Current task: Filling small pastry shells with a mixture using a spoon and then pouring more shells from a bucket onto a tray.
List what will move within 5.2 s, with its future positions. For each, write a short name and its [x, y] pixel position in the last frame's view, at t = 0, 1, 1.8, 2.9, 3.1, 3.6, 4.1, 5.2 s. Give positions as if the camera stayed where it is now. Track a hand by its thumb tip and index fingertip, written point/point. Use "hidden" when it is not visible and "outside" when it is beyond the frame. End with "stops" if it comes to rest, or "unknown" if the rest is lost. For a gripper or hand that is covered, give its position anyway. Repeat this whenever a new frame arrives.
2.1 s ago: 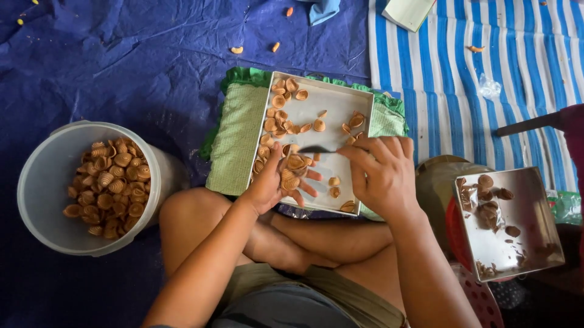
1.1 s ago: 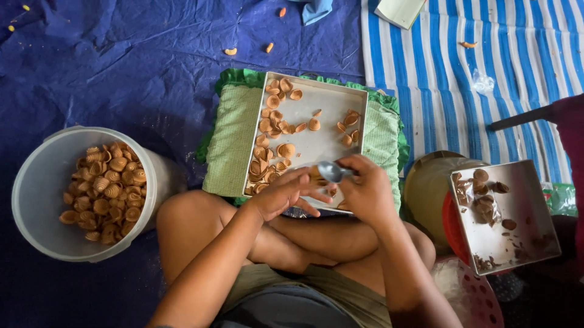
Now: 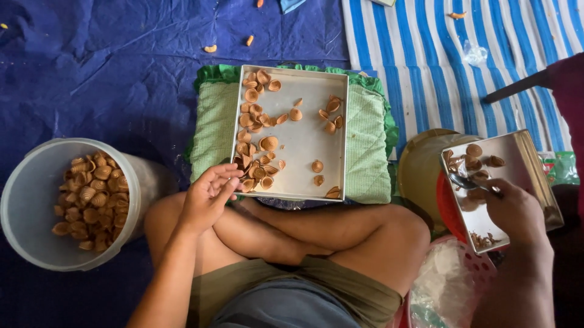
metal spoon: [474, 185] [432, 266] [429, 273] [386, 226] [375, 199] [331, 195] [333, 215] [334, 178]
small clear plastic bag: hidden hidden hidden [346, 187] [324, 183] [308, 200] [303, 199] [311, 204]
left hand: [234, 184]/[235, 168] [212, 177]/[210, 169] [212, 177]/[210, 169] [325, 195]/[327, 186] [312, 189]/[313, 189] [305, 180]/[309, 184] [304, 193]/[291, 203] [313, 211]/[300, 213]
right hand: [491, 195]/[484, 187] [431, 275]/[433, 275] [430, 285]/[437, 294] [361, 201]/[357, 200] [346, 190]/[339, 179] [315, 195]/[310, 180] [316, 194]/[313, 199] [312, 194]/[310, 195]

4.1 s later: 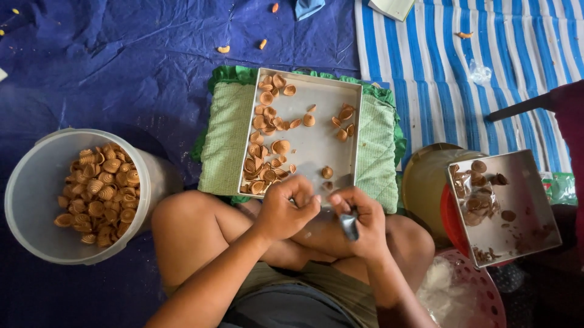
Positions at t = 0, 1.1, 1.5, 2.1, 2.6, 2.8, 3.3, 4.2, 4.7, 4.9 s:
metal spoon: [349, 222] [349, 185] [359, 197] [329, 214] [301, 235] [300, 205] [312, 170] [316, 169] [295, 170] [301, 153]
small clear plastic bag: [320, 205] [326, 210] [312, 195] [316, 204] [300, 217] [294, 221] [239, 196] [272, 176] [284, 174] [267, 174]
left hand: [322, 199]/[308, 208] [331, 218]/[317, 218] [324, 206]/[312, 175] [312, 209]/[326, 192] [310, 249]/[308, 231] [307, 235]/[307, 219] [253, 208]/[248, 195] [284, 189]/[280, 168] [297, 184]/[295, 165] [280, 178]/[278, 161]
right hand: [333, 200]/[330, 205] [327, 199]/[324, 201] [323, 205]/[329, 205] [316, 209]/[335, 194] [311, 213]/[315, 171] [299, 225]/[315, 159] [323, 174]/[319, 172] [331, 168]/[327, 165] [302, 164]/[304, 168] [322, 152]/[317, 148]

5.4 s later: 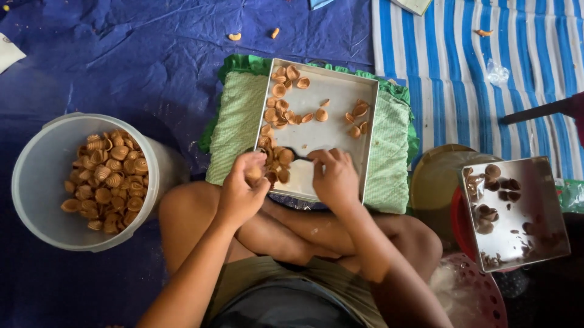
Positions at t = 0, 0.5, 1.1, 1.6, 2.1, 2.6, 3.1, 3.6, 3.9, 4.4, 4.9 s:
metal spoon: [300, 158] [322, 154] [318, 171] [338, 170] [339, 140] [325, 153] [330, 175] [328, 193] [336, 153] [290, 176] [333, 150]
small clear plastic bag: [255, 170] [264, 162] [305, 173] [310, 173] [319, 184] [324, 181] [316, 186] [314, 179] [271, 166] [251, 159] [276, 161]
left hand: [266, 182]/[261, 157] [276, 171]/[271, 143] [313, 186]/[319, 155] [317, 192]/[328, 165] [319, 185]/[335, 186] [315, 171]/[335, 165] [308, 164]/[325, 168] [309, 161]/[320, 175] [255, 150]/[276, 159] [227, 142]/[247, 139] [260, 142]/[280, 142]
right hand: [318, 164]/[309, 159] [342, 161]/[333, 155] [340, 166]/[339, 163] [377, 142]/[362, 146] [345, 172]/[354, 155] [329, 171]/[336, 169] [343, 178]/[346, 168] [330, 185]/[330, 182] [348, 165]/[347, 157] [304, 179]/[301, 176] [348, 158]/[343, 149]

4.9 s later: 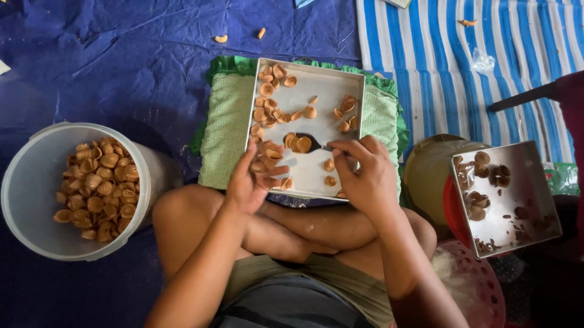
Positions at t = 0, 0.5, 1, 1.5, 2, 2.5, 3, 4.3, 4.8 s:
metal spoon: [320, 147] [312, 139] [309, 152] [309, 145] [399, 166] [471, 183] [530, 196] [429, 267] [459, 266]
small clear plastic bag: [266, 160] [284, 158] [298, 171] [302, 174] [345, 168] [515, 193] [506, 203] stops
left hand: [249, 143]/[270, 141] [265, 143]/[283, 143] [288, 156]/[300, 162] [312, 162]/[303, 155] [331, 170]/[319, 152] [270, 163]/[270, 149] [239, 161]/[238, 148] [259, 171]/[256, 164] [270, 172]/[270, 164]
right hand: [336, 154]/[330, 145] [333, 151]/[326, 141] [311, 166]/[315, 168] [313, 163]/[313, 172] [356, 162]/[352, 165] [536, 193]/[544, 190] [525, 199]/[527, 203] [419, 286]/[423, 294] unknown

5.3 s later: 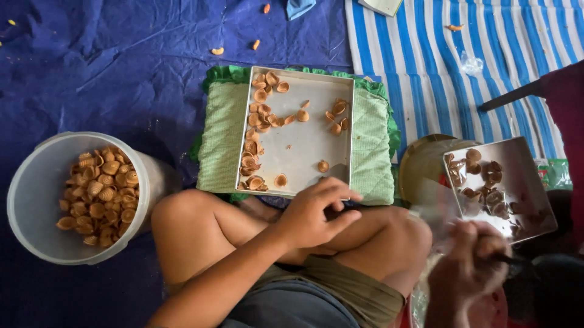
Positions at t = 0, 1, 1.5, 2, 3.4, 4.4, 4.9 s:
metal spoon: [511, 260] [454, 266] [450, 277] [484, 290] [390, 168] [356, 163] [340, 180]
small clear plastic bag: [436, 211] [323, 265] [304, 255] [314, 251] [295, 211] stops
small clear plastic bag: hidden hidden hidden [459, 281] [318, 189] [312, 205] [317, 203]
left hand: [355, 216]/[358, 200] [329, 253]/[324, 237] [306, 240]/[314, 236] [304, 236]/[306, 232] [320, 205]/[313, 206] [308, 190]/[316, 193] [313, 192]/[314, 205]
right hand: [469, 230]/[476, 246] [440, 267]/[438, 276] [470, 294]/[477, 293] [529, 224]/[490, 219] [335, 191]/[362, 194] [314, 206]/[341, 196] [309, 197]/[337, 202]

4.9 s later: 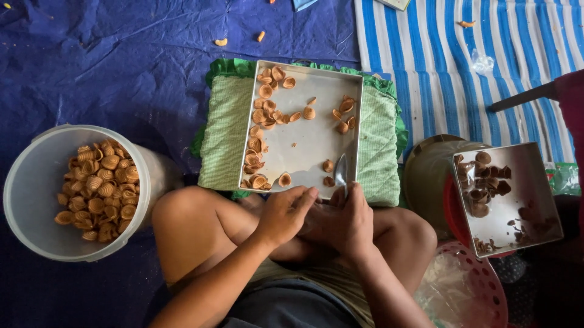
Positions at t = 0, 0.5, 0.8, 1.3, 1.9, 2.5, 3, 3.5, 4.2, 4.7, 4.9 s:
metal spoon: [343, 180] [330, 160] [304, 142] [280, 150] [282, 167] [309, 157] [289, 153] [294, 180] [295, 169] [294, 161] [292, 157]
small clear plastic bag: [319, 204] [269, 182] [245, 175] [245, 179] [253, 177] [256, 167] [272, 168] [230, 172] [236, 173] [269, 172] [271, 168]
left hand: [315, 194]/[316, 206] [265, 172]/[271, 181] [231, 163]/[243, 169] [240, 167]/[251, 169] [240, 167]/[251, 167] [250, 145]/[261, 150] [262, 141]/[276, 150] [214, 152]/[228, 156] [221, 155]/[235, 160] [258, 147]/[275, 158] [257, 145]/[271, 156]
right hand: [311, 198]/[340, 204] [334, 181]/[349, 181] [321, 157]/[320, 149] [304, 156]/[294, 152] [299, 168]/[291, 166] [334, 158]/[322, 155] [316, 152]/[305, 151] [315, 182]/[308, 178] [318, 172]/[308, 168] [316, 163]/[311, 160] [314, 157]/[304, 153]

